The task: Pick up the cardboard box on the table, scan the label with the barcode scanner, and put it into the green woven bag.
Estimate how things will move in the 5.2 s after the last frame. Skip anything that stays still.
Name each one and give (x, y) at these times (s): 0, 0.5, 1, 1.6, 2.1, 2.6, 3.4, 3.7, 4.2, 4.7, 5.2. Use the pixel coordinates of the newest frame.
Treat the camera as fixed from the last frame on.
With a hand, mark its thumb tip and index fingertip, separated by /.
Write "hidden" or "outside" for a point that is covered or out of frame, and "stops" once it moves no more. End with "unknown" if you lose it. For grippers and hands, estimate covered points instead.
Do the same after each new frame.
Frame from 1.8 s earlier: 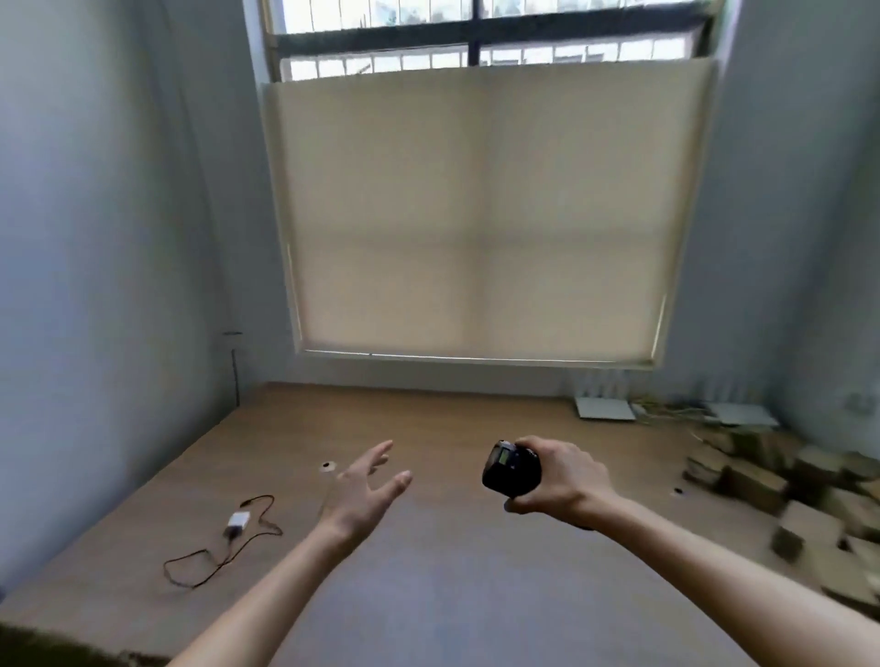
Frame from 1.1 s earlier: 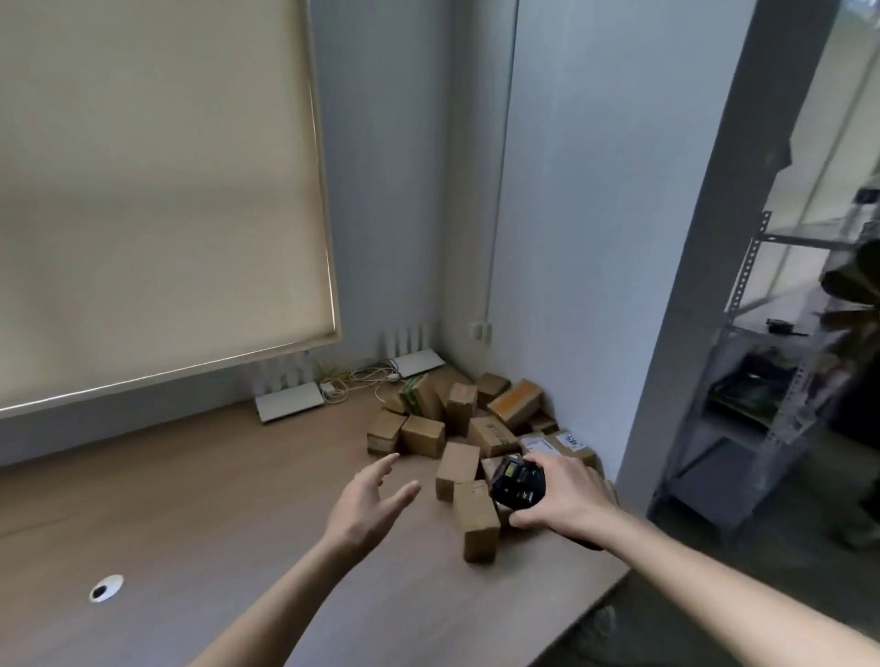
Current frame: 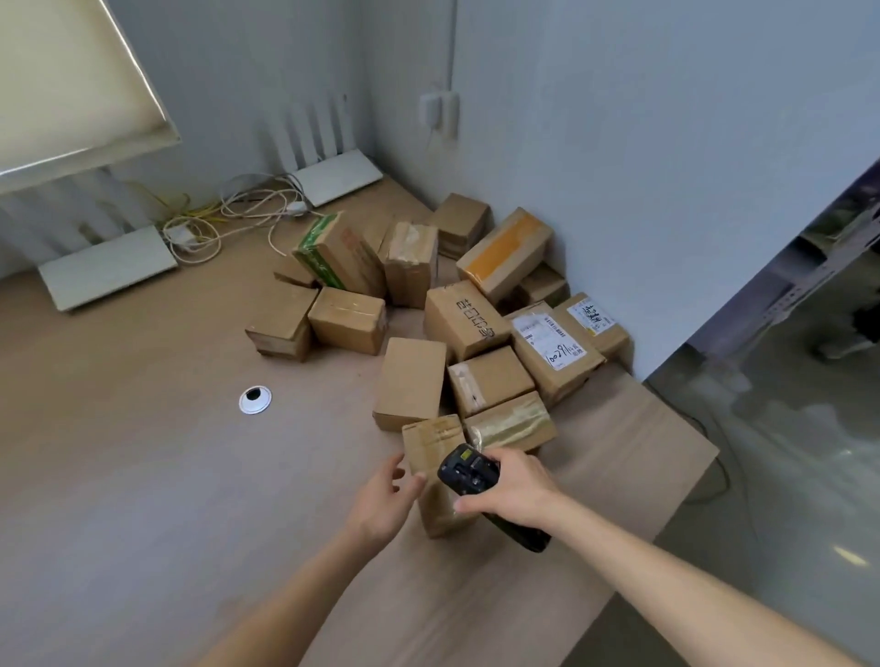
black handheld barcode scanner: (484, 488) (481, 472) (480, 381) (443, 320) (438, 379) (165, 539) hidden hidden hidden hidden hidden
taped cardboard box with white label: (436, 468) (425, 442) (366, 332) (272, 268) (261, 335) outside hidden hidden hidden hidden hidden
left hand: (423, 468)/(403, 449) (416, 449)/(396, 416) (340, 364)/(314, 312) (182, 325)/(152, 259) (185, 390)/(166, 308) unknown
right hand: (448, 508)/(472, 471) (441, 491)/(464, 438) (413, 423)/(430, 308) (334, 399)/(389, 238) (322, 506)/(374, 297) outside/(125, 306) unknown

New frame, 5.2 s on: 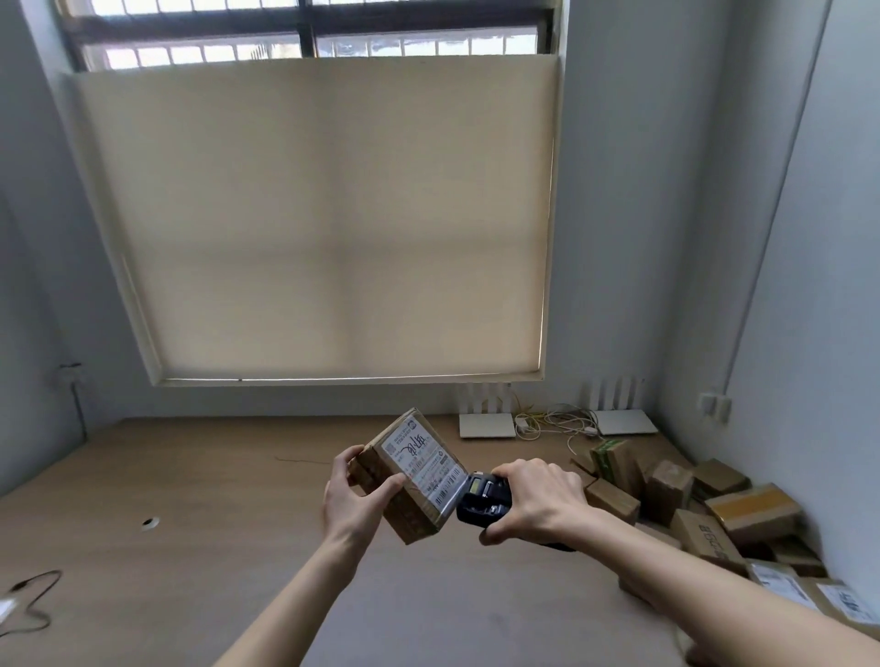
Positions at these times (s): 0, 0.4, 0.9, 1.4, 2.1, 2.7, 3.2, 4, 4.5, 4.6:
black handheld barcode scanner: (491, 503) (383, 538) outside outside outside outside outside outside (789, 615) (786, 605)
taped cardboard box with white label: (411, 474) (277, 514) outside hidden outside hidden hidden hidden hidden hidden
left hand: (406, 478)/(371, 447) (273, 519)/(229, 501) outside unknown
right hand: (476, 534)/(491, 485) (340, 565)/(365, 528) outside unknown

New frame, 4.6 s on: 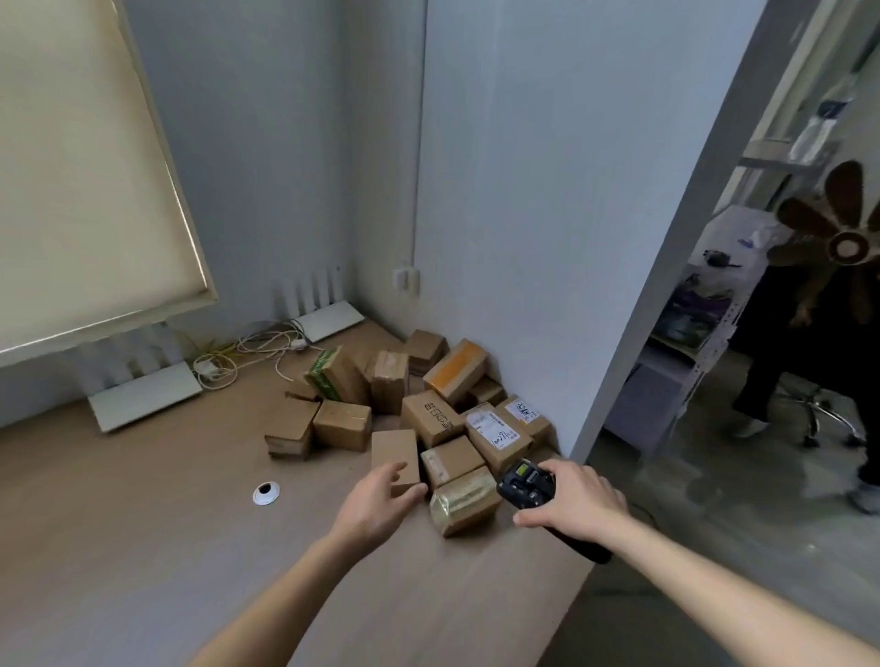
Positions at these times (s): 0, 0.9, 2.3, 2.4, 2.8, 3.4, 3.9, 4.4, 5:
black handheld barcode scanner: (536, 492) (493, 475) (528, 557) (519, 554) (500, 513) (445, 450) (434, 452) (471, 458) (439, 540)
cardboard box with shiny yellowish tape: (465, 501) (461, 495) (428, 561) (414, 556) (377, 577) (249, 570) (231, 577) (306, 587) outside
left hand: (427, 484)/(406, 460) (451, 488)/(433, 494) (385, 563)/(355, 517) (366, 563)/(335, 519) (292, 530)/(273, 484) (143, 510)/(106, 444) (123, 516)/(79, 451) (175, 533)/(127, 473) outside
right hand: (505, 517)/(530, 469) (478, 488)/(487, 474) (495, 607)/(482, 505) (484, 610)/(469, 500) (475, 600)/(449, 466) (459, 505)/(431, 405) (449, 510)/(415, 404) (492, 515)/(453, 414) (469, 606)/(420, 488)

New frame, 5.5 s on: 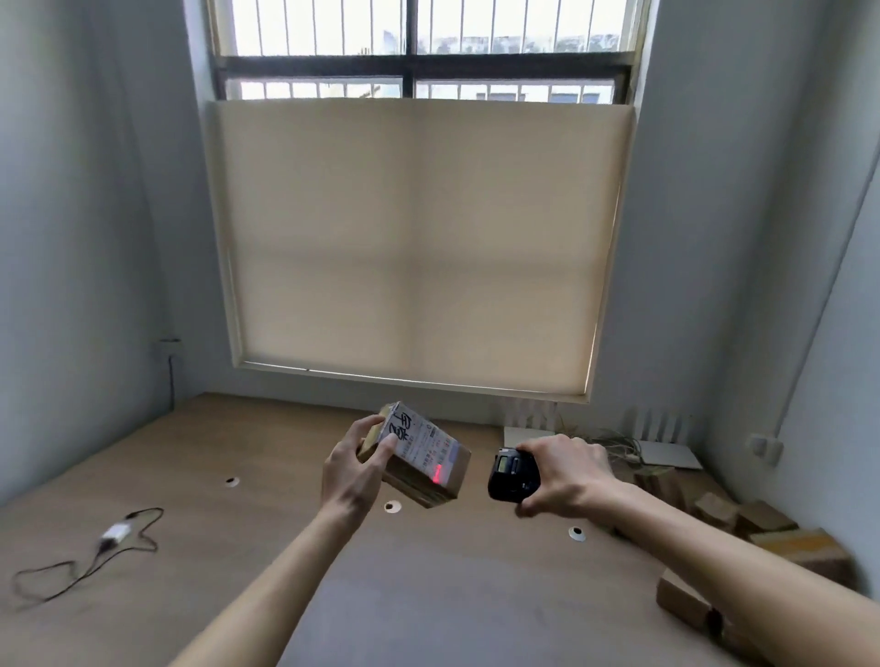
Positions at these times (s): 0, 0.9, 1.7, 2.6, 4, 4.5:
black handheld barcode scanner: (516, 476) outside outside outside (819, 647) (875, 618)
cardboard box with shiny yellowish tape: (417, 454) outside outside outside hidden hidden
left hand: (392, 435)/(388, 418) outside outside outside (690, 543)/(678, 527) (754, 543)/(739, 533)
right hand: (516, 510)/(520, 463) outside outside outside (754, 618)/(821, 621) (818, 591)/(870, 601)

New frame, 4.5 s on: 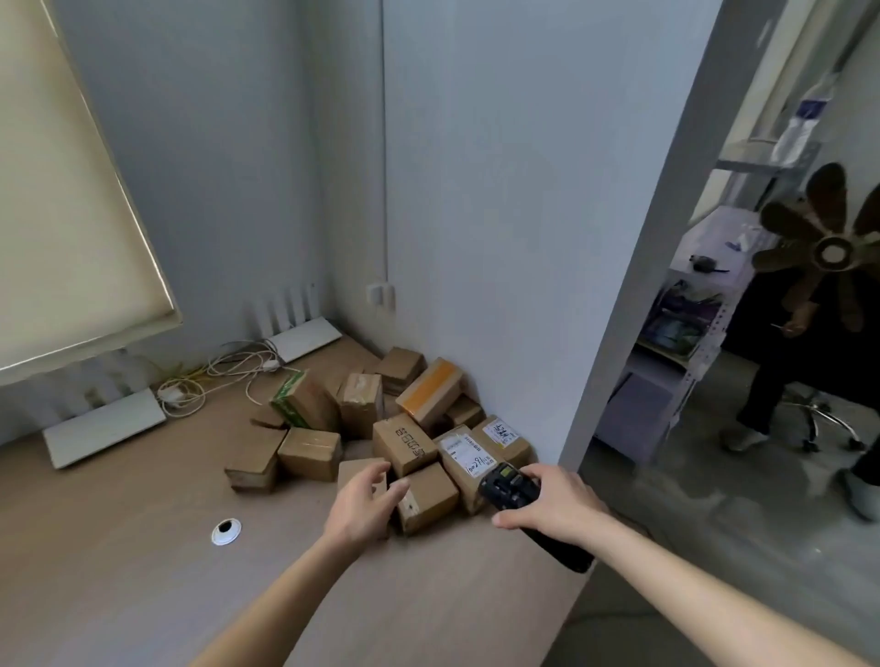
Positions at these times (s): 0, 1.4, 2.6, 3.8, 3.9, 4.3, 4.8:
black handheld barcode scanner: (524, 502) (359, 457) (320, 422) (262, 416) (255, 421) (243, 446) (202, 582)
plain cardboard box with handwritten number: (360, 480) (350, 509) (232, 416) (77, 453) (68, 460) (21, 506) outside
left hand: (407, 479)/(389, 461) (313, 512)/(316, 522) (149, 433)/(140, 423) outside outside outside unknown
right hand: (481, 520)/(509, 470) (333, 474)/(341, 450) (246, 442)/(295, 375) (266, 458)/(252, 373) (263, 462)/(247, 375) (255, 495)/(234, 396) (238, 647)/(197, 514)

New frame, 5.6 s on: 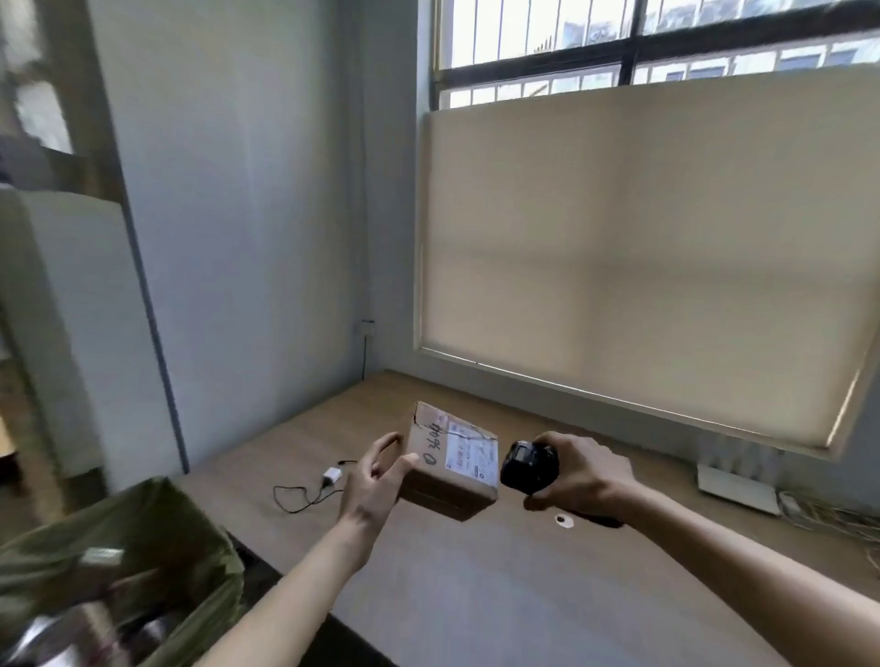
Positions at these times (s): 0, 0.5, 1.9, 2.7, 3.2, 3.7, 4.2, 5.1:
black handheld barcode scanner: (533, 469) (212, 485) (33, 588) (228, 449) (500, 452) (869, 643) outside outside
plain cardboard box with handwritten number: (448, 461) (116, 478) outside hidden hidden hidden hidden hidden
left hand: (416, 454)/(399, 430) (84, 496)/(73, 487) outside (131, 448)/(133, 442) (433, 427)/(433, 404) (737, 538)/(723, 516) outside outside
right hand: (523, 503)/(528, 450) (173, 503)/(188, 475) outside/(25, 577) (197, 463)/(233, 443) (472, 465)/(500, 448) (800, 627)/(855, 633) outside outside

